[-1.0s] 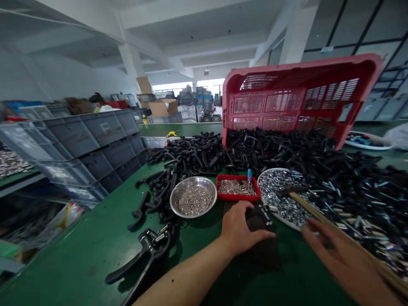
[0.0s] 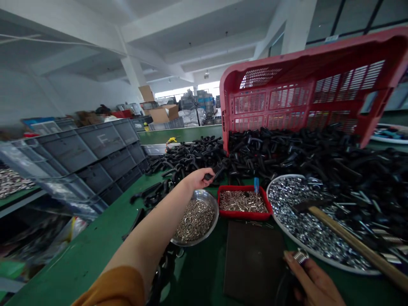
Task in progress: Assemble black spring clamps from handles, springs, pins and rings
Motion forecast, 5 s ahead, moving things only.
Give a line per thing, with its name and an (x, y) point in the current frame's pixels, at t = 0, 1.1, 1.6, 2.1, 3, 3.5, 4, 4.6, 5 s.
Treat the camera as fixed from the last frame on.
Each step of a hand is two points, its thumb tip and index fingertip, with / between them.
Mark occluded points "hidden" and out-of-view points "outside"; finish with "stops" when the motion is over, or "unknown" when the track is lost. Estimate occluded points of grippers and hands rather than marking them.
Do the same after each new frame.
black clamp handle with spring: hidden (306, 301) (287, 295) (284, 299) (281, 296) (282, 300) (287, 290) (284, 287) (289, 284)
plain black clamp handle: (214, 176) (286, 271) (282, 283) (275, 282) (272, 276) (274, 289) (289, 287) (285, 278) (289, 278)
left hand: (214, 173)/(215, 175) (279, 251)/(278, 249) (268, 260)/(276, 274) (267, 255)/(274, 275) (273, 246)/(271, 264) (266, 254)/(273, 276) outside/(276, 239) outside/(275, 241) outside/(282, 239)

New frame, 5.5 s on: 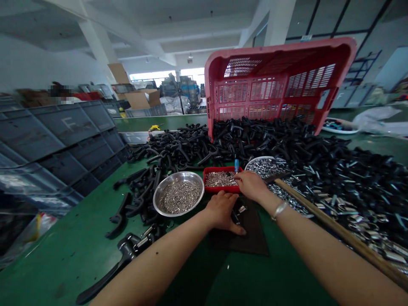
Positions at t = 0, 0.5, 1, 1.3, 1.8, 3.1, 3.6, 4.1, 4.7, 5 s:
wooden-handled hammer: (323, 217) (323, 217) (323, 217) (323, 217) (323, 217) (323, 217) (323, 217) (310, 199) (297, 218) (292, 219)
plain black clamp handle: (234, 210) (216, 205) (216, 205) (216, 205) (225, 204) hidden hidden hidden hidden hidden
left hand: (246, 236)/(240, 194) (231, 187)/(226, 182) (221, 177)/(222, 178) (229, 178)/(228, 179) (228, 196)/(229, 193) (244, 220)/(231, 209) (242, 233)/(233, 207) (241, 238)/(232, 198) (241, 238)/(232, 198) (240, 239)/(229, 193)
right hand: (237, 181)/(234, 180) (229, 180)/(230, 180) (237, 182)/(239, 180) (246, 200)/(248, 199) (249, 199)/(249, 202) (248, 212)/(243, 203) unknown

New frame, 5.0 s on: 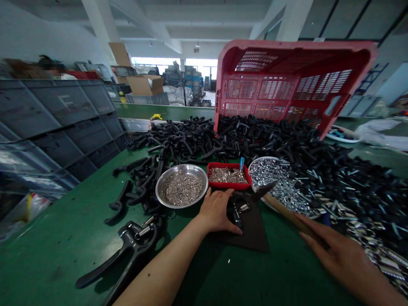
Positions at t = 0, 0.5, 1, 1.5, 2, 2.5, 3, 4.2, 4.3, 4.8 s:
wooden-handled hammer: (293, 219) (325, 215) stops
plain black clamp handle: hidden hidden (235, 207) (231, 200) (226, 197) stops
blue-handled screwdriver: (242, 165) (242, 165) (242, 165) (242, 165) (240, 164) (251, 158) (259, 192) (257, 198) (254, 201) (260, 194)
left hand: (243, 236)/(234, 190) (243, 230)/(235, 204) (244, 192)/(237, 209) (235, 203)/(224, 201) (232, 199)/(226, 192) stops
right hand: (302, 234)/(293, 213) (264, 209)/(253, 196) (254, 209)/(248, 205) (247, 203)/(246, 205) (240, 169)/(243, 167) (243, 164)/(246, 158) (250, 195)/(253, 192) (245, 201)/(249, 197) (242, 202)/(246, 198) (249, 195)/(253, 194)

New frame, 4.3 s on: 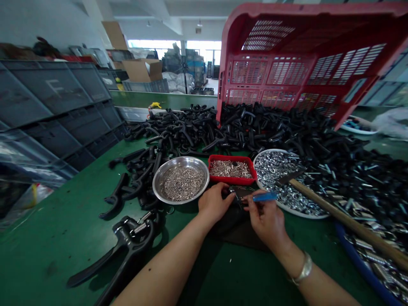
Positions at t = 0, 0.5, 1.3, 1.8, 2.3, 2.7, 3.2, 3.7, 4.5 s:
plain black clamp handle: (226, 193) (227, 194) (227, 192) (228, 192) (227, 193) (227, 192) (230, 193) (224, 203) (224, 203)
blue-handled screwdriver: (260, 198) (267, 191) (265, 190) (259, 189) (265, 192) (262, 192) (287, 164) (265, 194) (235, 160)
left hand: (233, 194)/(229, 188) (234, 194)/(229, 188) (234, 194)/(228, 188) (234, 194)/(229, 187) (234, 194)/(230, 187) (234, 194)/(230, 187) (236, 195)/(231, 188) (192, 189)/(188, 187) (183, 173)/(183, 174)
right hand: (248, 200)/(252, 195) (255, 192)/(259, 190) (250, 191)/(256, 190) (245, 192)/(250, 188) (253, 192)/(257, 191) (247, 194)/(251, 190) (264, 173)/(268, 168) (253, 198)/(255, 194) (228, 163)/(230, 161)

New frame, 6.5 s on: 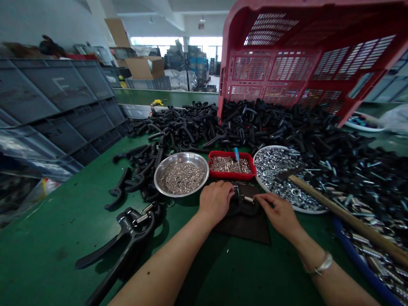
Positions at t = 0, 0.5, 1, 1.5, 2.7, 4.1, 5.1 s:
black clamp handle with spring: (242, 207) (243, 206) (242, 204) (247, 208) (243, 208) (232, 202) (238, 204)
left hand: (232, 192)/(231, 191) (232, 192)/(230, 190) (231, 192)/(230, 191) (256, 203)/(249, 208) (246, 196)/(244, 196) (223, 191)/(223, 191) (236, 206)/(251, 194)
right hand: (258, 197)/(254, 197) (258, 199)/(255, 199) (256, 202)/(252, 201) (254, 208)/(250, 203) (250, 198)/(247, 197) (242, 200)/(237, 201) (253, 220)/(243, 206)

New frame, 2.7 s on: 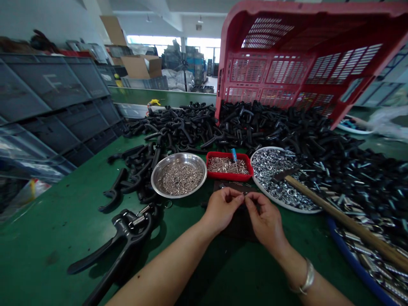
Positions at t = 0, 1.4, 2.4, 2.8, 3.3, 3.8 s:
wooden-handled hammer: (334, 213) (334, 213) (334, 213) (337, 210) (337, 199) (305, 215)
black clamp handle with spring: (241, 208) (229, 203) (237, 205) stops
left hand: (244, 197)/(242, 197) (221, 192)/(221, 192) (234, 207)/(249, 195) (226, 195)/(233, 190) (239, 223)/(238, 201) (234, 222)/(238, 201)
right hand: (248, 199)/(245, 198) (240, 201)/(235, 201) (251, 220)/(241, 207) (312, 206)/(307, 195) (354, 219)/(354, 212) (331, 245)/(323, 213)

